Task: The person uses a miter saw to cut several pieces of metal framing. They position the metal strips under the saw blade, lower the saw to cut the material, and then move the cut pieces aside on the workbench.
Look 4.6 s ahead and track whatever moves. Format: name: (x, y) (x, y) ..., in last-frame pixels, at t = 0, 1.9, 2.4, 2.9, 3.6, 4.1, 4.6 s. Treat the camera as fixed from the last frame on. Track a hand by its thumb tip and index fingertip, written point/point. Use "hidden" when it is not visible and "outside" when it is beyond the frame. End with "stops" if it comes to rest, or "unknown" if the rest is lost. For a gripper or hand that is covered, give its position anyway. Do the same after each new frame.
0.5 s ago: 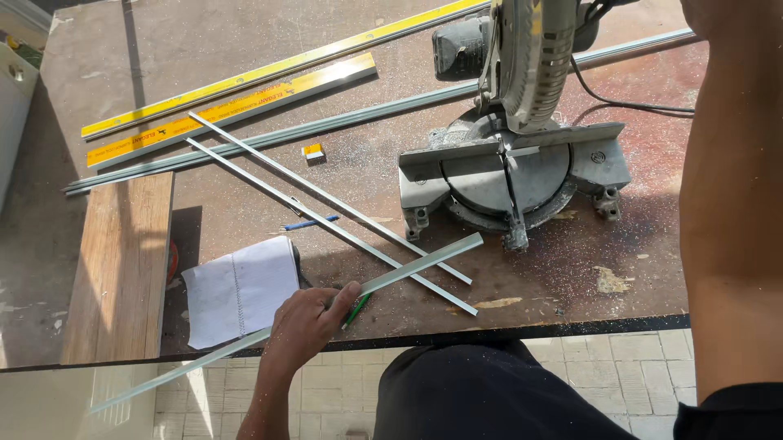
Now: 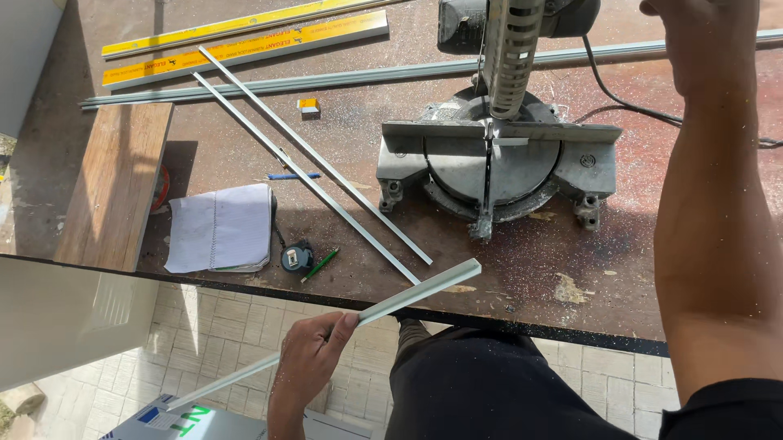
aluminum angle strip: (321, 336) (259, 160) (285, 138) (308, 141) stops
miter saw: (502, 110) hidden hidden (579, 142) (544, 151) stops
left hand: (354, 313)/(334, 348) (391, 145)/(370, 163) (405, 151)/(385, 145) (414, 140)/(389, 149) stops

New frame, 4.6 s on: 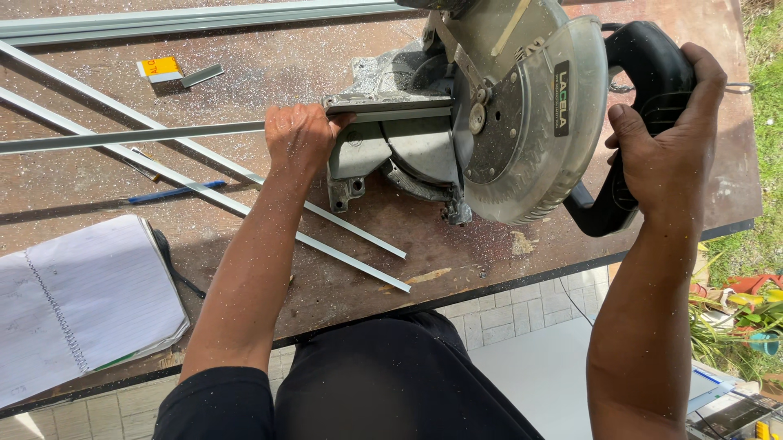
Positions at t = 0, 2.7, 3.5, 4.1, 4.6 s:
aluminum angle strip: (184, 132) (229, 341) (263, 185) (236, 225) (252, 220)
miter saw: (495, 122) (458, 67) stops
thin silver metal strip: (190, 185) (190, 185) (190, 185) (143, 195) (178, 213)
thin silver metal strip: (196, 148) (196, 148) (196, 148) (151, 191) (180, 197)
long gray aluminum rails: (269, 13) (269, 13) (269, 13) (226, 20) (202, 18)
left hand: (354, 115)/(312, 129) (428, 365)/(436, 372) (235, 228)/(231, 215) (87, 51)/(86, 33) (64, 8)/(63, 5)

